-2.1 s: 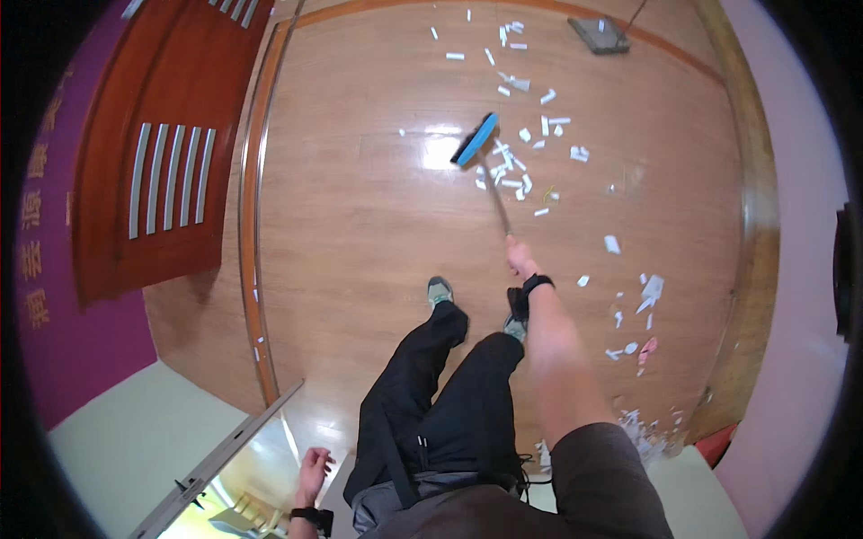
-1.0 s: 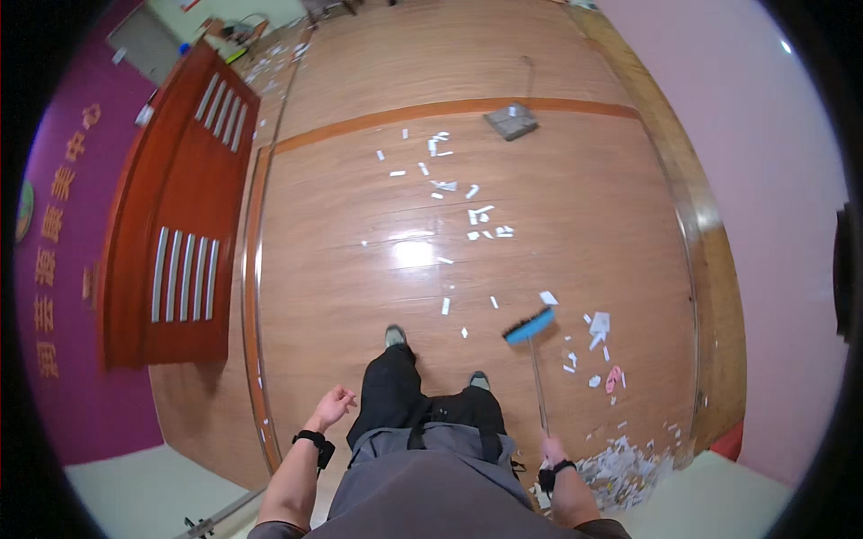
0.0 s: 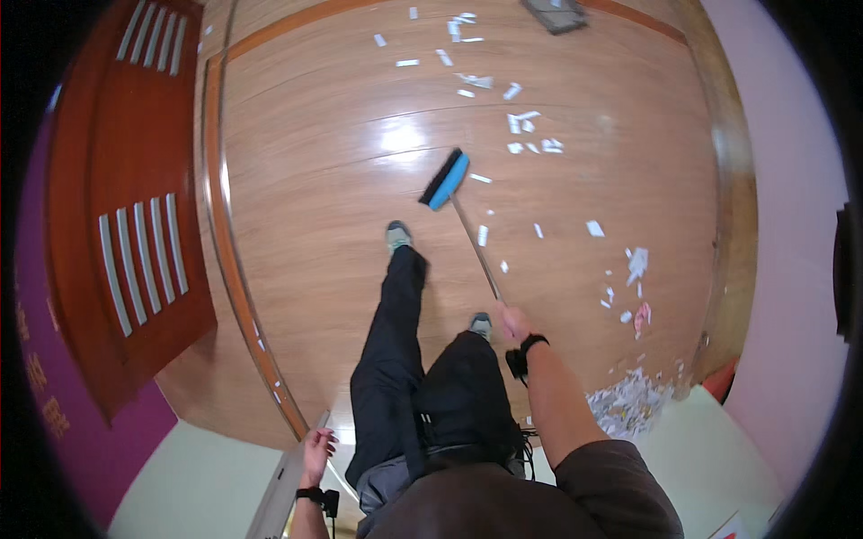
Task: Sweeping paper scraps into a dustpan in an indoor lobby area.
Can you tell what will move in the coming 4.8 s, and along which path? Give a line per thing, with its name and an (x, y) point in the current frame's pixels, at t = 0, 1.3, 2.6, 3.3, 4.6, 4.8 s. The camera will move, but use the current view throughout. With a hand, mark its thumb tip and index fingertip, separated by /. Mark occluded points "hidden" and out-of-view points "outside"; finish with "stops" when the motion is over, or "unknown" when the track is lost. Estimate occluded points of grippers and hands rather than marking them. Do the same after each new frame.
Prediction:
broom with blue head: (449, 190) (513, 254) (594, 279) (516, 86) (613, 189) (487, 39)
bunch of white paper scraps: (496, 97) (496, 97) (496, 97) (496, 97) (568, 151) (577, 113)
left hand: (330, 432)/(335, 432) (300, 406)/(301, 405) (387, 371)/(387, 370) (319, 303)/(324, 306) (304, 93)/(309, 102) (290, 149)/(296, 158)
right hand: (505, 303)/(504, 318) (524, 349)/(523, 354) (596, 375)/(590, 386) (577, 211)/(582, 223) (621, 292)/(621, 278) (572, 134)/(569, 124)

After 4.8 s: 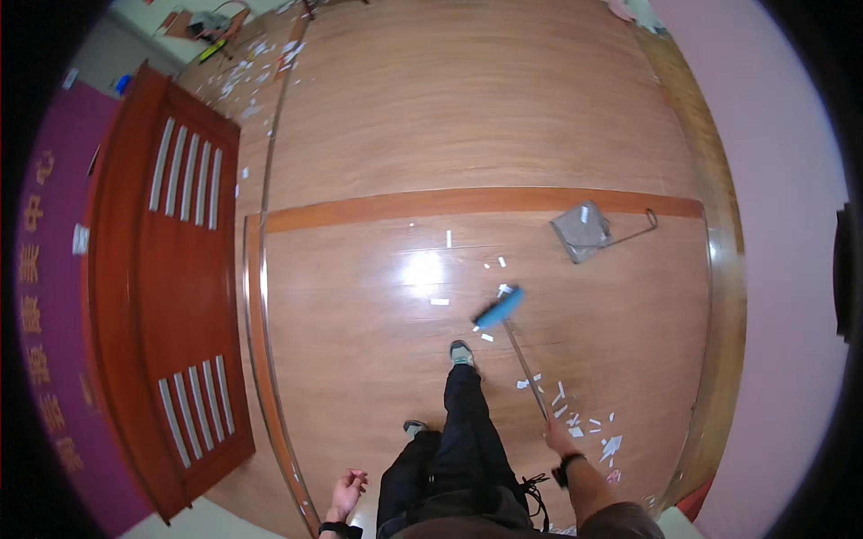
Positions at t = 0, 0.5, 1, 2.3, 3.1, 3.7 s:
broom with blue head: (502, 315) (406, 232) (586, 426) (578, 465) (532, 401) (576, 532)
bunch of white paper scraps: (558, 403) (567, 411) (574, 418) (580, 437) (566, 394) (566, 394)
left hand: (362, 476)/(365, 477) (383, 538)/(389, 537) (353, 490)/(358, 491) (360, 492)/(362, 492) outside (491, 526)/(486, 525)
right hand: (548, 426)/(549, 412) (470, 295)/(466, 282) (584, 468)/(588, 464) (565, 490)/(567, 489) (540, 454)/(539, 448) outside

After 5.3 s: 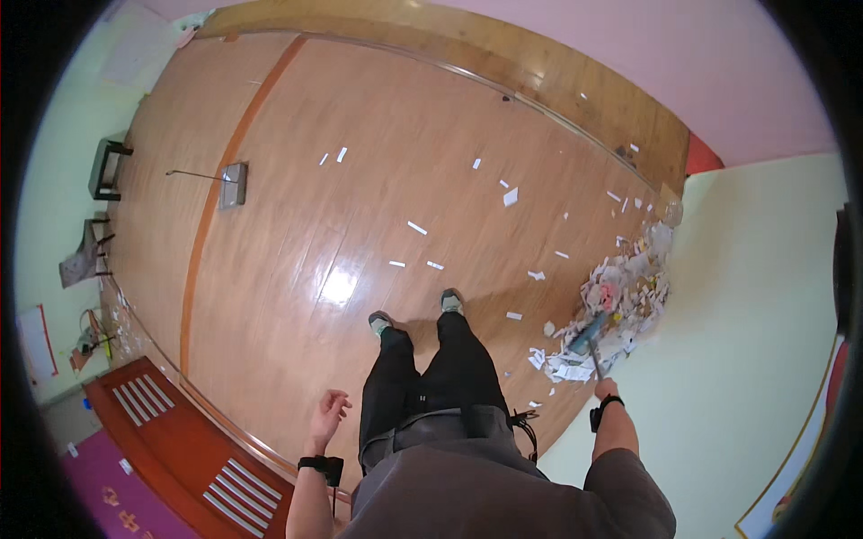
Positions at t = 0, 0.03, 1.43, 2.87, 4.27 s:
broom with blue head: (591, 338) (583, 333) (597, 343) (484, 233) (589, 306)
left hand: (342, 398)/(346, 398) (344, 403)/(348, 402) (349, 386)/(352, 386) (325, 389)/(329, 390) (369, 422)/(374, 423)
right hand: (598, 382)/(600, 384) (595, 381)/(596, 382) (584, 386)/(586, 390) (527, 305)/(533, 309) (621, 361)/(628, 373)

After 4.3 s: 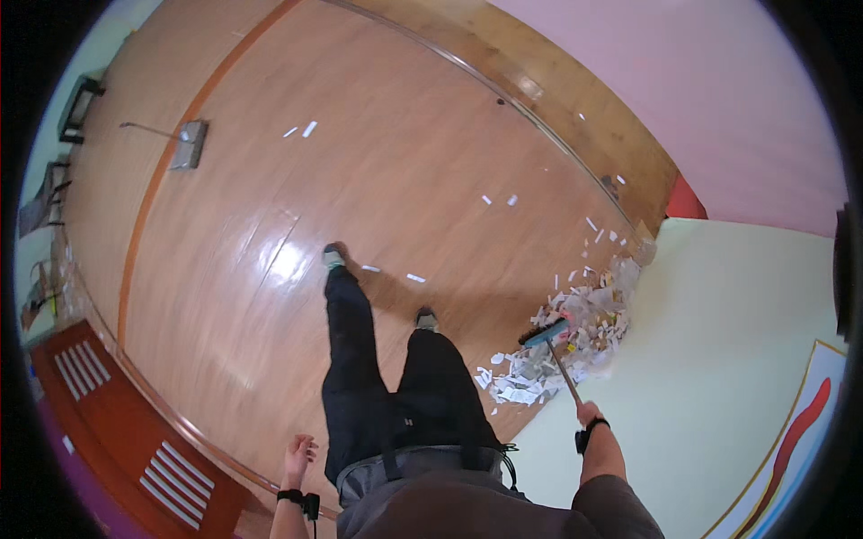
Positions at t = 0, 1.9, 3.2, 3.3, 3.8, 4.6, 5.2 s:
broom with blue head: (547, 338) (387, 214) (228, 84) (295, 135) (502, 220) (125, 59) (229, 8)
left hand: (306, 442)/(311, 442) (303, 404)/(307, 403) (151, 373)/(159, 375) (152, 356)/(159, 359) (144, 255)/(151, 258) (149, 140)/(154, 145) (145, 145)/(148, 146)
right hand: (574, 398)/(579, 410) (504, 302)/(510, 314) (294, 126)/(307, 133) (378, 180)/(386, 182) (502, 276)/(511, 283) (179, 30)/(184, 28) outside

